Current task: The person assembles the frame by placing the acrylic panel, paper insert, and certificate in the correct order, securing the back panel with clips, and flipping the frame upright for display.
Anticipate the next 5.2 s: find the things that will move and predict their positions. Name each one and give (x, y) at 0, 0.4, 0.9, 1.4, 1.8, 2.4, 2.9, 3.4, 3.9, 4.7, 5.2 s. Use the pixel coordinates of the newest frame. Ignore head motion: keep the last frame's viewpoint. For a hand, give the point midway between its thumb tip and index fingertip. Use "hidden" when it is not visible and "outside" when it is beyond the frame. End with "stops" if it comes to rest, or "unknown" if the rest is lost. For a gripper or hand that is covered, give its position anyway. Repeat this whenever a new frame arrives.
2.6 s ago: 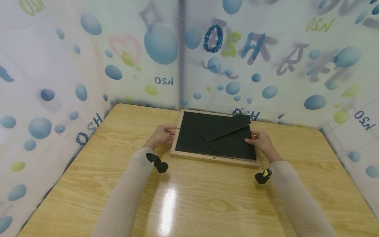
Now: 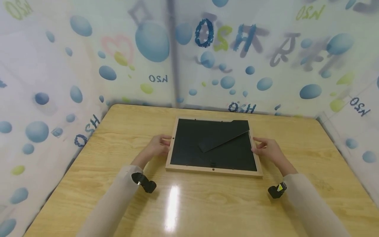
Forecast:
wooden picture frame with black back and stand: (213, 145) (213, 155) (213, 166) stops
left hand: (167, 143) (164, 155) (162, 164) (165, 153) (166, 151) (167, 149) (168, 146) (168, 147) (168, 147) (168, 158) (181, 179)
right hand: (250, 143) (252, 154) (254, 165) (252, 156) (252, 154) (251, 154) (251, 154) (250, 154) (250, 154) (249, 166) (235, 190)

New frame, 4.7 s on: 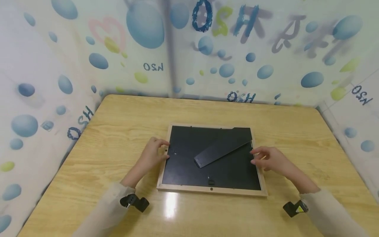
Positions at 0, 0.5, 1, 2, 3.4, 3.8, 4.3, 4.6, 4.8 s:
left hand: (166, 151) (179, 173) (180, 187) (179, 185) (177, 182) (180, 181) (199, 160) (205, 154) (207, 153)
right hand: (248, 158) (234, 182) (231, 189) (233, 190) (234, 187) (233, 185) (250, 150) (251, 137) (252, 135)

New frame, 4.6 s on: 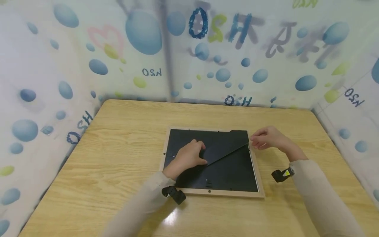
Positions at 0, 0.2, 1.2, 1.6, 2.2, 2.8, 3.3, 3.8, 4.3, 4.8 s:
left hand: (203, 156) (205, 155) (206, 155) (204, 155) (200, 156) (201, 155) (199, 156) (194, 158) (179, 164) (162, 175)
right hand: (248, 139) (249, 137) (247, 134) (248, 128) (238, 127) (243, 128) (246, 132) (251, 139) (258, 157) (259, 171)

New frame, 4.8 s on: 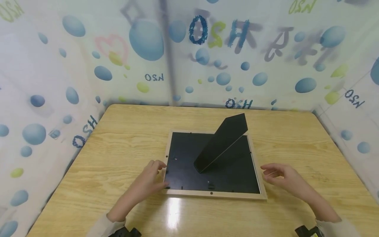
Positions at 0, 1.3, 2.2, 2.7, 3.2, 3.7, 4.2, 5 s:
wooden picture frame with black back and stand: (211, 163) (211, 162) (211, 162) (212, 158) (214, 152) (215, 147) (216, 142) (219, 136)
left hand: (164, 176) (159, 191) (158, 192) (156, 184) (155, 173) (154, 164) (154, 153) (154, 140)
right hand: (259, 172) (258, 194) (261, 195) (265, 189) (271, 178) (279, 168) (282, 157) (279, 145)

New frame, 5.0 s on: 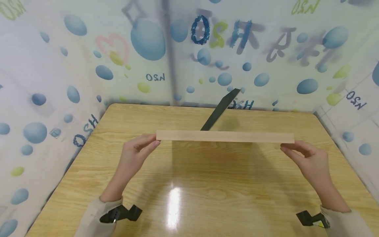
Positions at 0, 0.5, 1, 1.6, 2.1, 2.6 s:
wooden picture frame with black back and stand: (220, 136) (221, 135) (221, 136) (221, 136) (221, 138) (221, 144)
left hand: (155, 140) (158, 136) (158, 130) (157, 127) stops
right hand: (281, 146) (284, 141) (284, 136) (283, 133) stops

